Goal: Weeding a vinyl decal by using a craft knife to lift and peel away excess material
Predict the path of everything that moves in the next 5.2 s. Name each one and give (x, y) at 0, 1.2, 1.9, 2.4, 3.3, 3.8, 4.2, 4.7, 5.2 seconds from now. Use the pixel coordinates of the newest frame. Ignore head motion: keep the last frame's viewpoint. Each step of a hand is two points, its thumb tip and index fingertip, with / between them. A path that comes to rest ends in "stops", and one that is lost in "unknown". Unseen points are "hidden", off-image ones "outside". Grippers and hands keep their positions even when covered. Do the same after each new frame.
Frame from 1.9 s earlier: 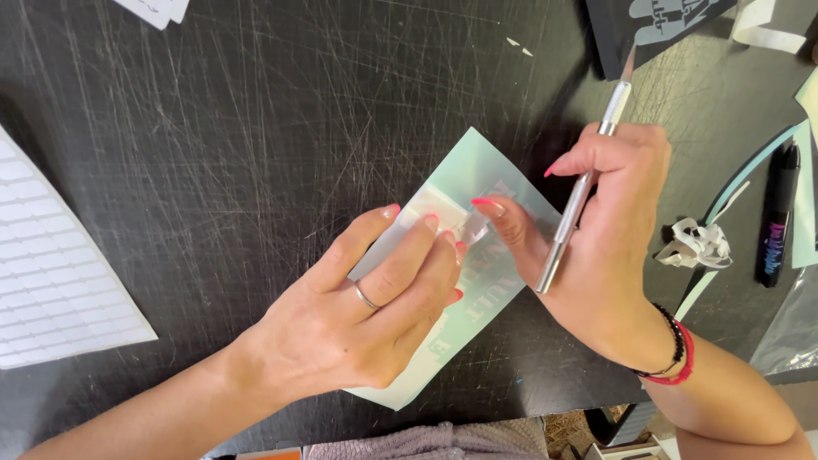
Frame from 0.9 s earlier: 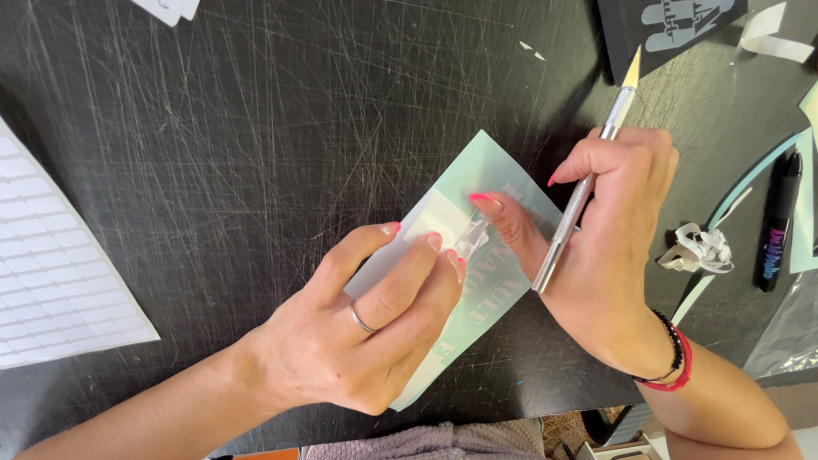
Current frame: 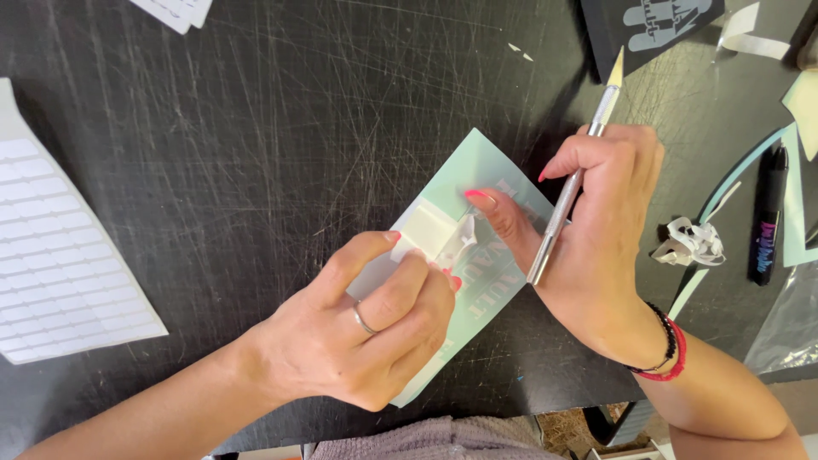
silver craft knife: (575, 176) (599, 195) (567, 186) (567, 185) (559, 182) (558, 183) (558, 182) (557, 185) (691, 132)
white excess vinyl strip: (432, 234) (442, 245) (431, 248) (430, 247) (426, 244) (423, 246) (422, 247) (424, 248) (428, 251)
left hand: (450, 286)/(435, 289) (463, 289)/(458, 291) (447, 296)/(427, 317) (451, 296)/(430, 310) (442, 306)/(433, 318) (441, 318)/(430, 326) (440, 326)/(426, 330) (430, 316)/(429, 334) (438, 304)/(430, 325)
right hand: (479, 192)/(555, 170) (507, 219)/(573, 176) (475, 214)/(540, 176) (476, 216)/(540, 170) (466, 209)/(536, 165) (467, 212)/(533, 169) (466, 209)/(533, 169) (466, 211)/(531, 169) (676, 218)/(628, 146)

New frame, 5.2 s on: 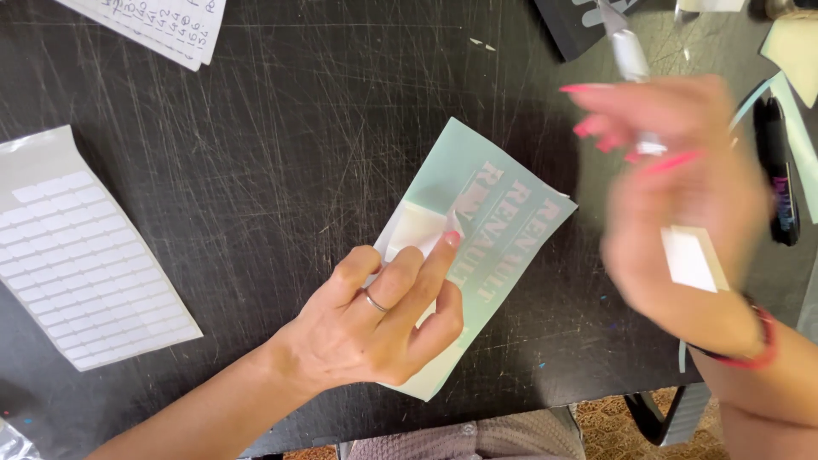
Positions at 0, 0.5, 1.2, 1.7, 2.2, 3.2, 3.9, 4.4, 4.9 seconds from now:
silver craft knife: (635, 83) (613, 257) (603, 253) (592, 258) (550, 265) (554, 259) (552, 264) stops
white excess vinyl strip: (421, 231) (421, 226) (419, 223) (417, 216) (409, 220) stops
left hand: (433, 278)/(431, 300) (445, 265)/(432, 293) (443, 280)/(431, 293) (431, 268)/(422, 287) (428, 269)/(419, 284) (424, 267)/(417, 285) (422, 260)/(413, 284) stops
right hand: (629, 160)/(590, 110) (527, 249)/(546, 248) (530, 243)/(539, 237) (522, 249)/(527, 250) (525, 263)/(497, 237) (490, 241)/(509, 235) (485, 229)/(513, 239) (490, 236)/(511, 239) (485, 230)/(512, 241)

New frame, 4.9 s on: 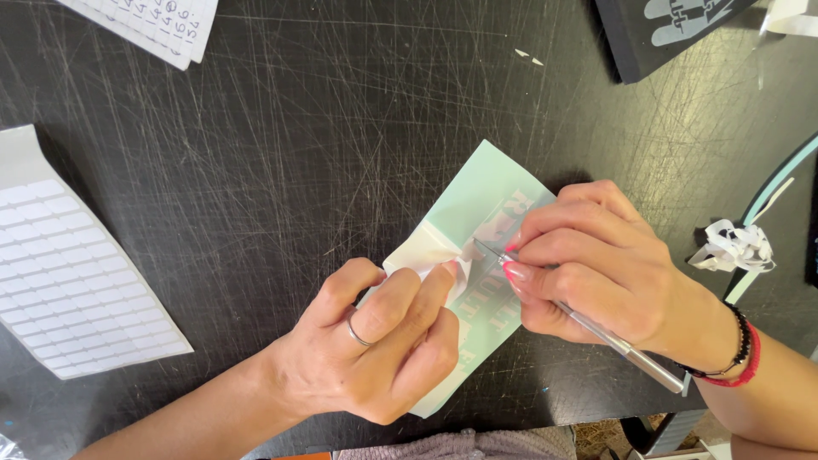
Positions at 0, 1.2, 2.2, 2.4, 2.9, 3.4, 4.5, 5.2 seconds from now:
silver craft knife: (578, 316) (582, 321) (578, 319) (576, 318) (584, 327) (581, 324) (577, 328) (582, 334)
left hand: (443, 306)/(425, 329) (439, 325)/(427, 343) (440, 336)/(421, 351) (441, 334)/(420, 351) (439, 326)/(420, 344) (433, 321)/(415, 346) (429, 324)/(408, 349) (444, 325)/(422, 342)
right hand: (509, 267)/(538, 284) (513, 277)/(540, 292) (511, 271)/(541, 288) (509, 273)/(538, 286) (521, 281)/(547, 298) (519, 280)/(549, 298) (523, 278)/(541, 291) (517, 296)/(527, 298)

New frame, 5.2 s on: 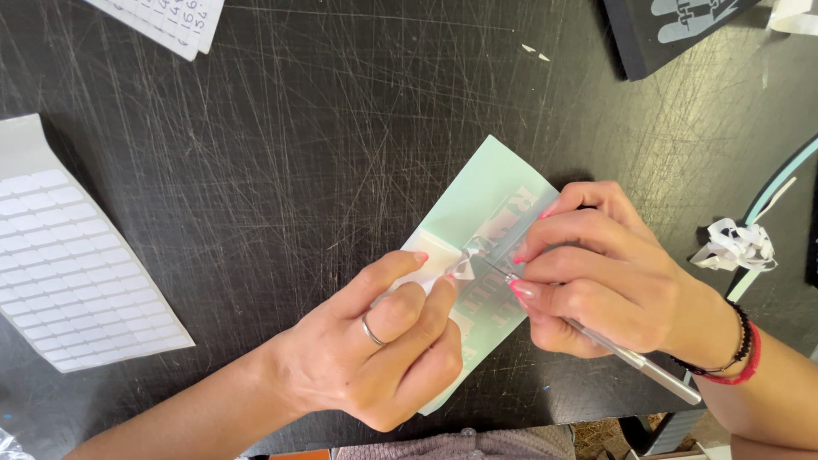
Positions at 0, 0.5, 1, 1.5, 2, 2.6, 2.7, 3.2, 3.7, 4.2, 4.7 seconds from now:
silver craft knife: (587, 328) (573, 324) (571, 323) (602, 336) (586, 330) (590, 329) (588, 328) (584, 326) (585, 326) (589, 331) (578, 327)
left hand: (450, 318)/(427, 335) (450, 326)/(427, 342) (462, 355)/(437, 352) (457, 336)/(443, 339) (442, 317)/(415, 342) (452, 324)/(423, 337) (454, 323)/(424, 335) (451, 319)/(420, 340) (450, 315)/(419, 339) (451, 316)/(419, 340) (445, 307)/(410, 343)
right hand: (522, 291)/(532, 293) (504, 278)/(529, 287) (501, 280)/(539, 289) (527, 285)/(548, 297) (522, 276)/(538, 287) (524, 277)/(550, 293) (522, 275)/(553, 292) (520, 271)/(552, 292) (519, 272)/(552, 290) (523, 281)/(549, 294) (512, 279)/(538, 290)

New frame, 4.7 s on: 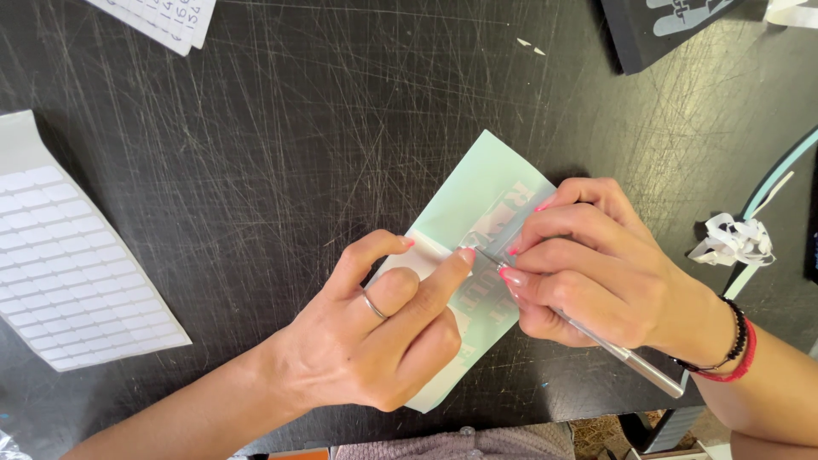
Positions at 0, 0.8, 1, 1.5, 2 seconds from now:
silver craft knife: (576, 321) (577, 321) (581, 324) (572, 321) (555, 332)
right hand: (510, 273)/(536, 284) (511, 266)/(547, 283) (518, 270)/(541, 287) (507, 267)/(544, 288) (501, 293)/(528, 296)

